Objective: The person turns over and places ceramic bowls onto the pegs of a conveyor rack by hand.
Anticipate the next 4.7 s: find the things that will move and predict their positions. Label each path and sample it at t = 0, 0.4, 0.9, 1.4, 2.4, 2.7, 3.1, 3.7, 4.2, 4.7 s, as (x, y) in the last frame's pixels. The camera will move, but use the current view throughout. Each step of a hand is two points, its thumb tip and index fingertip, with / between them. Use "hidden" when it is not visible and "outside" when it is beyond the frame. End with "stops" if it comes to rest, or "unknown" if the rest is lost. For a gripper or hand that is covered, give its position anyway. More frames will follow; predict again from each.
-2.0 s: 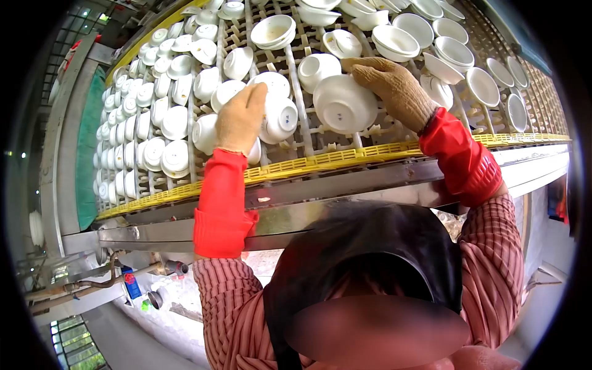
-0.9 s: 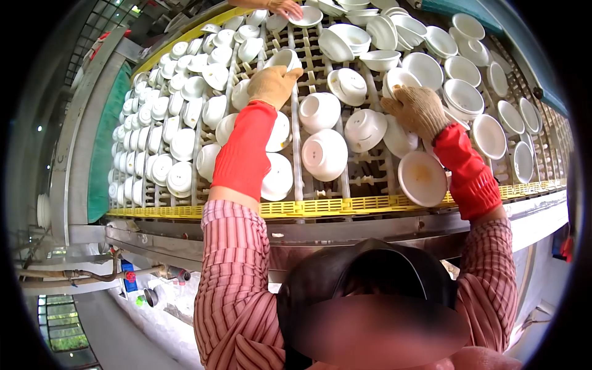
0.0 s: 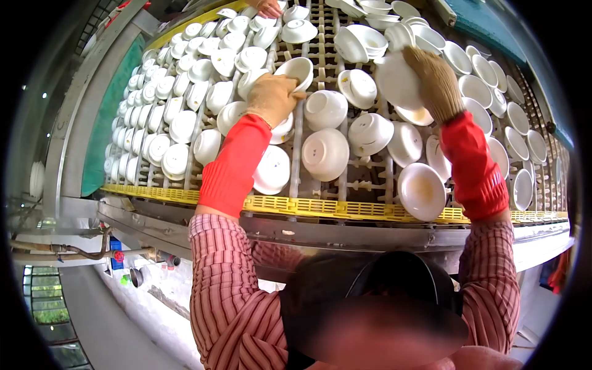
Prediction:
white ceramic bowl: (294, 74) (263, 67) (280, 72) stops
white ceramic bowl: (400, 80) (324, 65) stops
white ceramic bowl: (395, 64) (395, 64) (395, 64) (395, 64) (401, 65) (418, 88) (435, 119) stops
white ceramic bowl: (437, 81) (437, 81) (437, 81) (437, 81) (430, 80) (463, 99) (396, 71) stops
white ceramic bowl: hidden hidden (472, 89) (472, 89) (472, 89) (472, 89) (472, 89) (464, 84) (427, 60) (431, 87)
left hand: (307, 94)/(294, 90) (256, 52)/(257, 60) (270, 67)/(260, 65) (395, 158)/(390, 120) (404, 71)/(393, 70) (412, 61)/(402, 57) (427, 105)/(418, 100) (382, 57)/(361, 50) (434, 136)/(426, 113) (426, 227)/(423, 195)
right hand: (409, 68)/(402, 49) (380, 75)/(378, 63) (411, 104)/(416, 103) (422, 101)/(424, 86) (433, 96)/(432, 86) (474, 84)/(467, 88) (462, 84)/(463, 74) (464, 100)/(469, 98) (447, 80)/(450, 63) (497, 133)/(501, 116)

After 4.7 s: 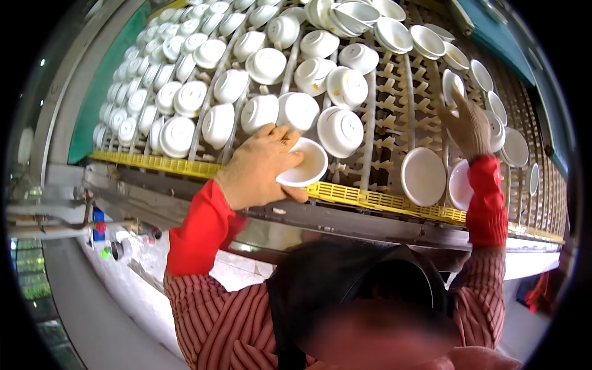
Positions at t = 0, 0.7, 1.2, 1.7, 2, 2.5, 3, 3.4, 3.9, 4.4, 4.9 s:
yellow-stained white bowl: (301, 162) (316, 144) (381, 154) (390, 154) (390, 154) (390, 154) (390, 154) (390, 154) (390, 154) hidden hidden
white ceramic bowl: (452, 88) (432, 90) (409, 96) (409, 96) (409, 96) (409, 96) hidden hidden hidden hidden hidden
white ceramic bowl: (424, 176) (424, 176) (423, 170) (446, 137) (443, 143) (443, 143) (443, 143) (443, 143) (447, 140) (450, 137) (453, 111)
white ceramic bowl: (462, 184) (462, 184) (462, 184) (462, 184) (462, 184) (459, 120) (445, 100) (445, 100) (445, 100) (445, 100) hidden
white ceramic bowl: hidden hidden (397, 35) (397, 35) (397, 35) (397, 35) (402, 33) (405, 34) (447, 151) (418, 178) (418, 178)
white ceramic bowl: (494, 132) (494, 132) (494, 132) (494, 132) (494, 132) (485, 129) (482, 132) (479, 134) (477, 140) (460, 157) (460, 157)
left hand: (300, 196)/(300, 160) (300, 128)/(294, 111) (388, 113)/(374, 129) (417, 127)/(405, 119) (459, 201)/(471, 184) (469, 101)/(462, 102) (421, 68)/(414, 54) (428, 49)/(415, 50) (464, 131)/(465, 127) (454, 162)/(439, 151) (448, 118)/(451, 101)
right hand: (440, 107)/(449, 89) (460, 83)/(443, 78) (422, 197)/(425, 170) (466, 146)/(468, 124) (490, 136)/(501, 116) (488, 119)/(500, 110) (493, 123)/(502, 111) (475, 136)/(492, 112) (492, 138)/(490, 125) (492, 144)/(497, 124) (514, 158)/(515, 162)

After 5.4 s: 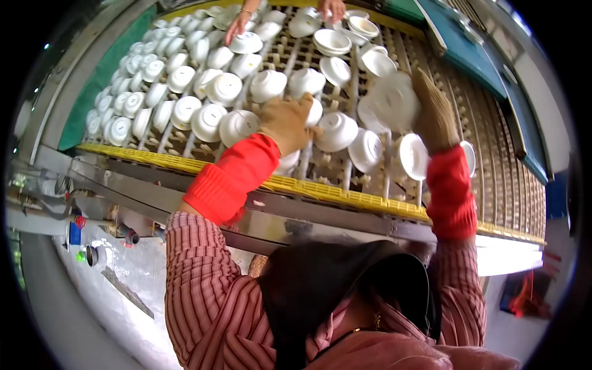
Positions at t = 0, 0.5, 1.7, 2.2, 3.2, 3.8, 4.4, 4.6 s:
white ceramic bowl: (393, 100) (374, 114) (374, 114) (374, 114) hidden hidden hidden hidden
white ceramic bowl: (413, 155) (413, 155) (418, 146) (445, 131) (410, 151) stops
small white ceramic bowl: (467, 158) (467, 158) (467, 158) (465, 155) (462, 150) (406, 107) stops
white ceramic bowl: hidden hidden hidden hidden hidden (375, 89) (440, 145) (438, 143)
left hand: (317, 130)/(305, 96) (344, 116)/(334, 89) (296, 46)/(282, 48) (399, 103)/(390, 88) (412, 124)/(407, 99) (371, 89)/(377, 73) (438, 159)/(446, 142) (428, 144)/(428, 126)
right hand: (407, 100)/(406, 81) (387, 151)/(397, 114) (399, 162)/(403, 129) (454, 114)/(443, 108) (460, 158)/(461, 161) (464, 166)/(459, 152) (471, 179)/(468, 168) (469, 180)/(466, 167)

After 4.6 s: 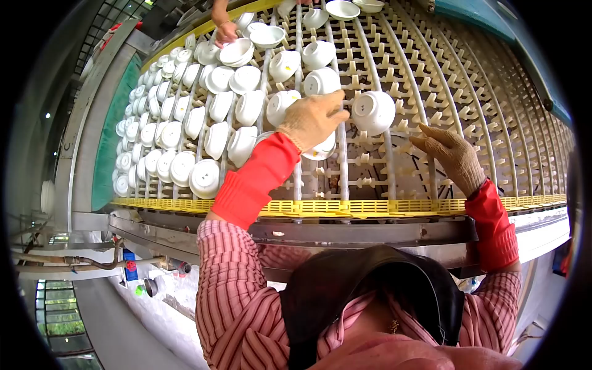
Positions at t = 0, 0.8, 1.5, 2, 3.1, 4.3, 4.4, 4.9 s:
left hand: (348, 119)/(343, 97) (341, 187)/(330, 163) (326, 156)/(323, 159) (324, 141)/(319, 148) (151, 98)/(144, 102) (166, 129)/(169, 121) (171, 161)/(171, 148) (194, 212)/(195, 201)
right hand: (425, 146)/(421, 127) (434, 166)/(424, 143) (441, 176)/(428, 151) (447, 165)/(435, 143) (402, 184)/(413, 178) (282, 204)/(302, 197) (271, 205)/(290, 198) (243, 220)/(262, 204)

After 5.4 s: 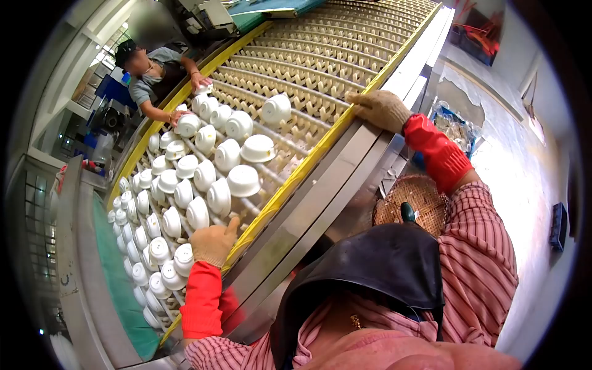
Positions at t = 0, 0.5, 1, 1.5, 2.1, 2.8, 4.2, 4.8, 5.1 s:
white ceramic bowl: hidden hidden hidden hidden hidden hidden (378, 3) (350, 21) (336, 32)
left hand: (233, 226)/(226, 231) (240, 186)/(232, 205) (347, 70)/(340, 75) (365, 63)/(359, 72) (351, 68)/(346, 79) (329, 83)/(322, 92) (338, 71)/(332, 83) (353, 52)/(344, 47) (364, 41)/(349, 32)
right hand: (355, 109)/(351, 98) (402, 37)/(404, 37) (408, 31)/(409, 32) (411, 26)/(410, 29) (413, 27)/(412, 29) (412, 31)/(410, 32) (401, 6)/(398, 9) (356, 20)/(351, 19) (345, 12)/(340, 11)

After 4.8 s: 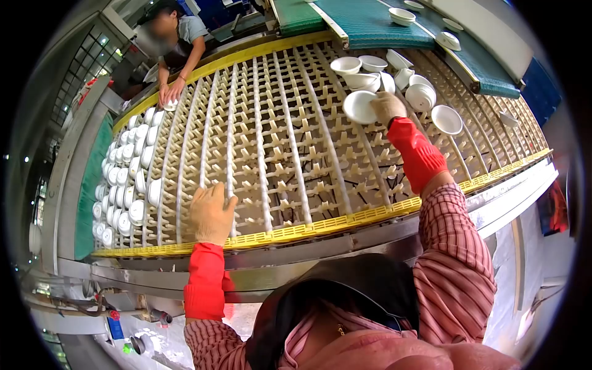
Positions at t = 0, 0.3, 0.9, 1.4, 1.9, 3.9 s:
white ceramic bowl: (361, 106) (275, 138) (275, 138) (268, 140) (244, 159) (179, 186)
white ceramic bowl: (361, 80) (361, 80) (359, 78) (345, 92) (298, 151) hidden
white ceramic bowl: hidden hidden hidden hidden (309, 189) (205, 199)
left hand: (233, 199)/(221, 190) (248, 198)/(231, 177) (287, 174)/(273, 147) (287, 149)/(278, 153) (234, 139)/(236, 150) (192, 195)/(185, 198)
right hand: (373, 109)/(372, 103) (324, 103)/(328, 93) (362, 79)/(364, 67) (347, 87)/(347, 77) (367, 71)/(374, 52) (273, 76)/(260, 86)

